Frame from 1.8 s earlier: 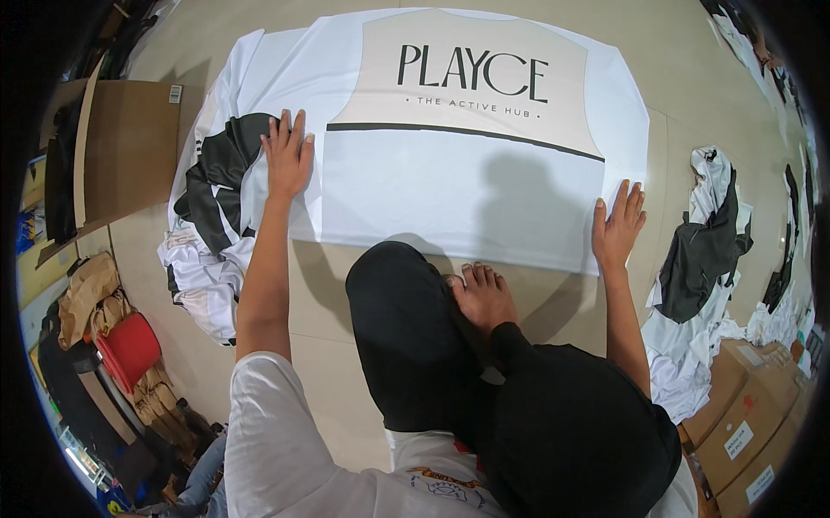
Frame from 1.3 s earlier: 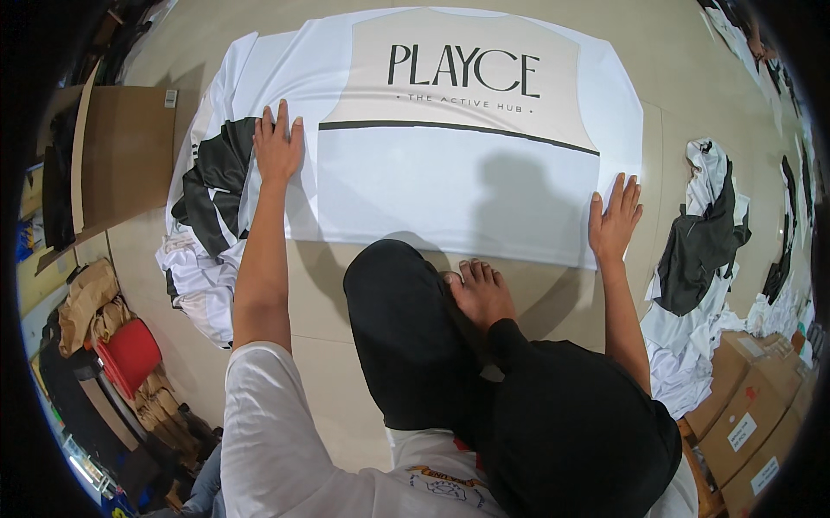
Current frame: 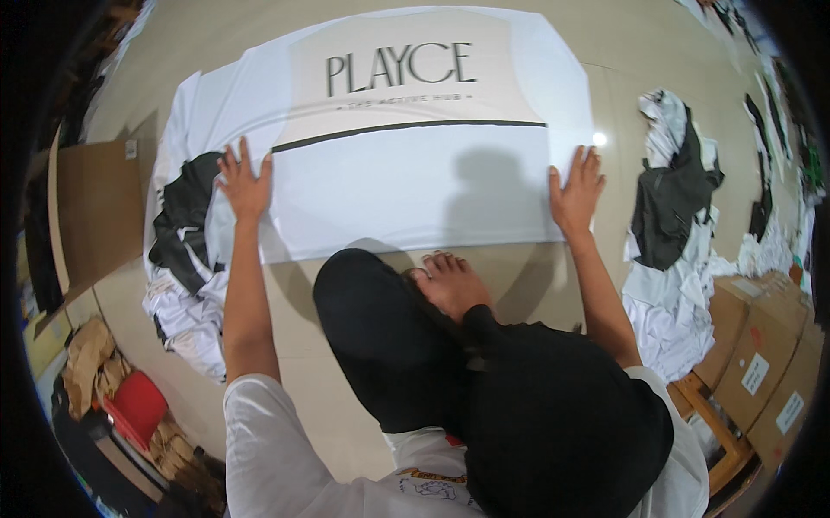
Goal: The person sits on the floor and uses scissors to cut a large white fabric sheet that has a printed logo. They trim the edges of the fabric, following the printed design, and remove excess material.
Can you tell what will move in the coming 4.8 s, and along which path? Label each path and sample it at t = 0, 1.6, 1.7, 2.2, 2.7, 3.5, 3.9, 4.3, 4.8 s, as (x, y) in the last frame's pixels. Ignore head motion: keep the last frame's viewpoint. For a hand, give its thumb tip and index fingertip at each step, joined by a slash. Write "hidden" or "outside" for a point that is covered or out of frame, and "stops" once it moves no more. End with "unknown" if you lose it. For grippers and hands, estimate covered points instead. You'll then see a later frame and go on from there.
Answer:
black scissors: hidden (572, 332) (565, 337) (563, 326) (564, 311) (540, 274) stops
left hand: (270, 157)/(242, 137) (491, 156)/(470, 114) (510, 167)/(486, 126) unknown
right hand: (551, 170)/(583, 148) (564, 342)/(575, 340) (545, 371)/(558, 364) (545, 377)/(558, 372) (561, 333)/(558, 342) (533, 293)/(529, 309) stops

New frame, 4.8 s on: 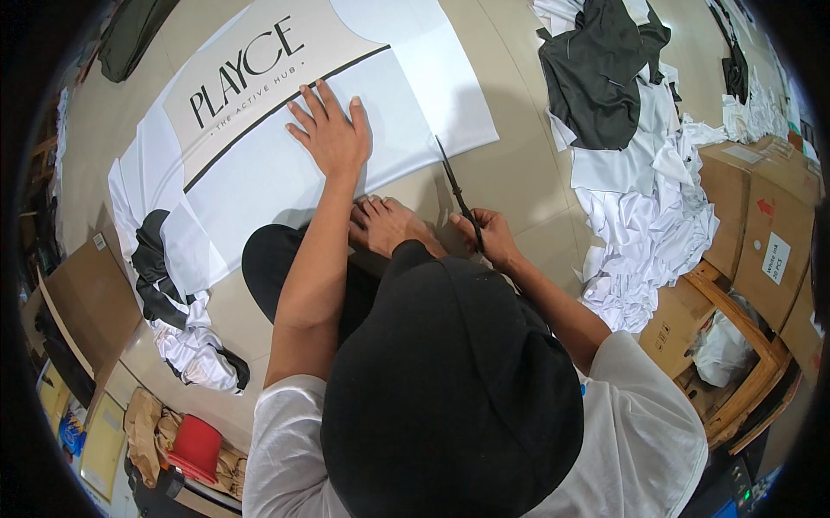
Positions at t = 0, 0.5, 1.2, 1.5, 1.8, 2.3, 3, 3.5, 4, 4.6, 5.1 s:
black scissors: (458, 193) (460, 196) (454, 177) (454, 178) (456, 180) (451, 164) (450, 165) (444, 151) (444, 151) (437, 134) (439, 135)
right hand: (452, 217)/(468, 234) (454, 222)/(470, 237) (449, 203)/(462, 219) (450, 205)/(466, 220) (451, 207)/(465, 220) (446, 191)/(457, 205) (444, 193)/(456, 205) (441, 179)/(453, 193) (440, 177)/(453, 191) (431, 160)/(447, 174) (432, 162)/(446, 176)

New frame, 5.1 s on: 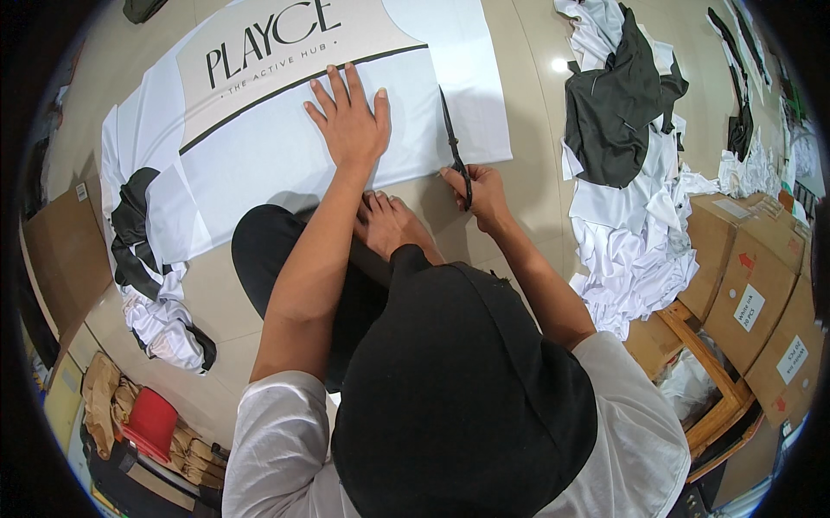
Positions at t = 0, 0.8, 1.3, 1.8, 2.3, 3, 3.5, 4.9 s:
black scissors: (454, 144) (451, 129) (449, 120) (448, 116) (446, 109) (446, 106) (444, 97) (487, 68)
right hand: (443, 169)/(453, 185) (439, 153)/(452, 169) (438, 140)/(448, 159) (436, 140)/(448, 155) (435, 129)/(448, 147) (435, 129)/(447, 144) (432, 117)/(446, 133) (501, 90)/(516, 97)

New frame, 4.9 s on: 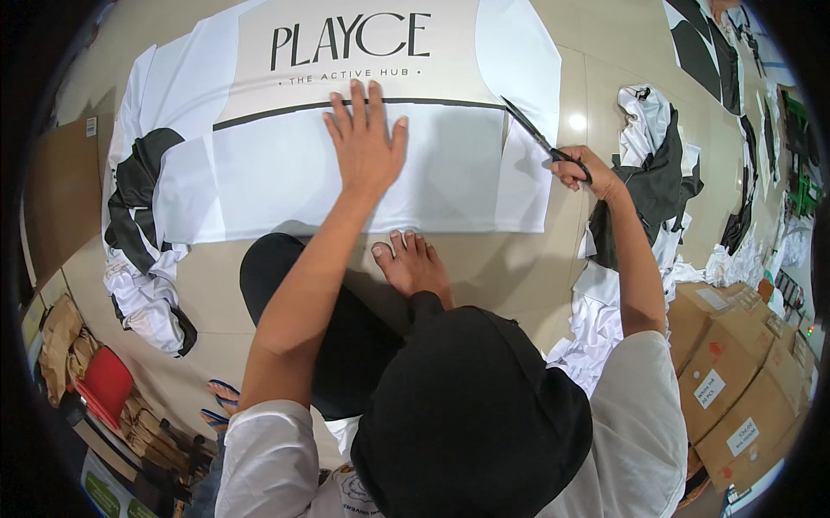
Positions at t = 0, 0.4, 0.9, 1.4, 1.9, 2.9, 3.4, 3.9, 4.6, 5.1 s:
black scissors: (543, 141) (544, 136) (540, 136) (539, 136) (538, 138) (530, 130) (525, 133) (521, 136) (512, 123) (510, 127)
right hand: (551, 167)/(560, 175) (557, 162)/(563, 168) (551, 161)/(561, 168) (549, 163)/(563, 169) (548, 164)/(563, 171) (536, 157)/(548, 166) (532, 163)/(541, 172) (525, 165)/(539, 177) (513, 151)/(527, 164) (507, 154)/(519, 167)

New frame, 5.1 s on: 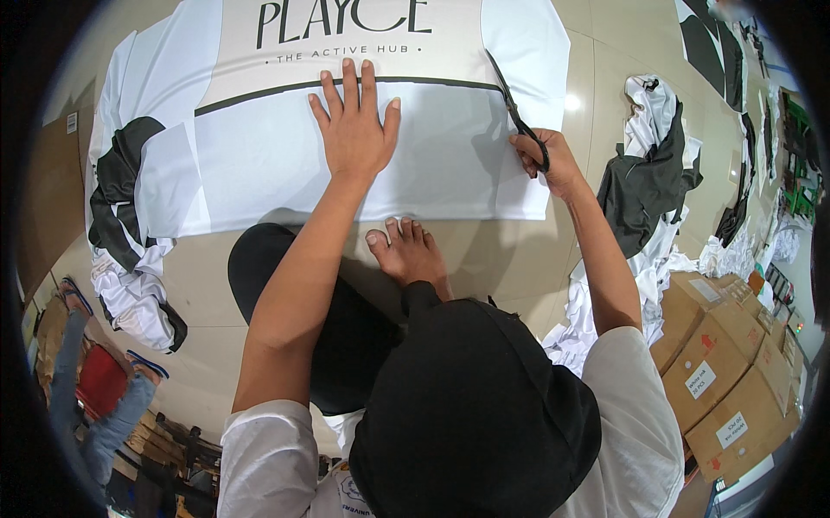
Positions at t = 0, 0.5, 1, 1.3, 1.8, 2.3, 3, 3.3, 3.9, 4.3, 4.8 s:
black scissors: (514, 110) (508, 113) (501, 99) (500, 98) (497, 101) (495, 92) (492, 90) (490, 89) (486, 75) (485, 74) (484, 65)
right hand: (510, 138)/(522, 153) (502, 140)/(512, 156) (494, 122)/(503, 140) (492, 121)/(500, 140) (487, 124)/(496, 140) (485, 112)/(493, 131) (478, 107)/(488, 126) (475, 108)/(486, 127) (472, 91)/(480, 110) (469, 92)/(477, 108) (469, 79)/(474, 98)

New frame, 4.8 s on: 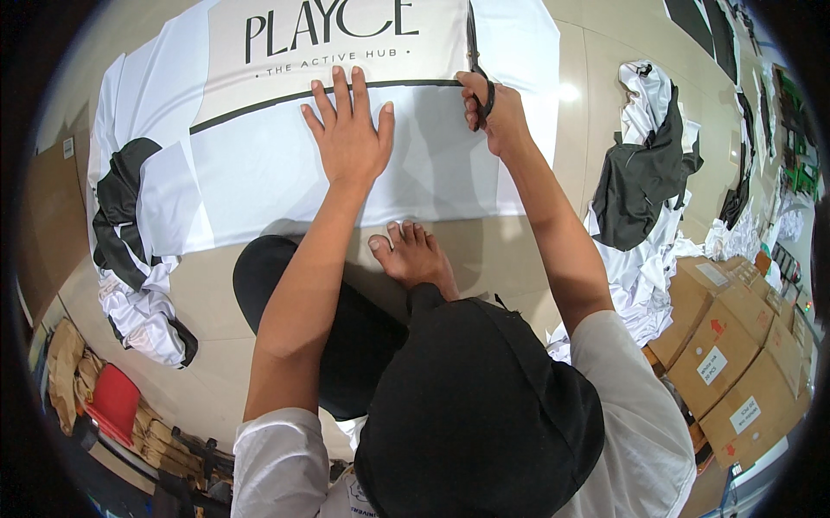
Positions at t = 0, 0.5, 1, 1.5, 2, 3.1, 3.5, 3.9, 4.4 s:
black scissors: (475, 62) (471, 54) (471, 47) (470, 40) (470, 28) (468, 16) stops
right hand: (460, 77)/(467, 97) (454, 70)/(461, 87) (455, 59)/(459, 79) (450, 54)/(456, 70) (451, 38)/(457, 56) (447, 20)/(454, 36) (446, 21)/(453, 36) (449, 19)/(451, 35) (449, 10)/(459, 24)

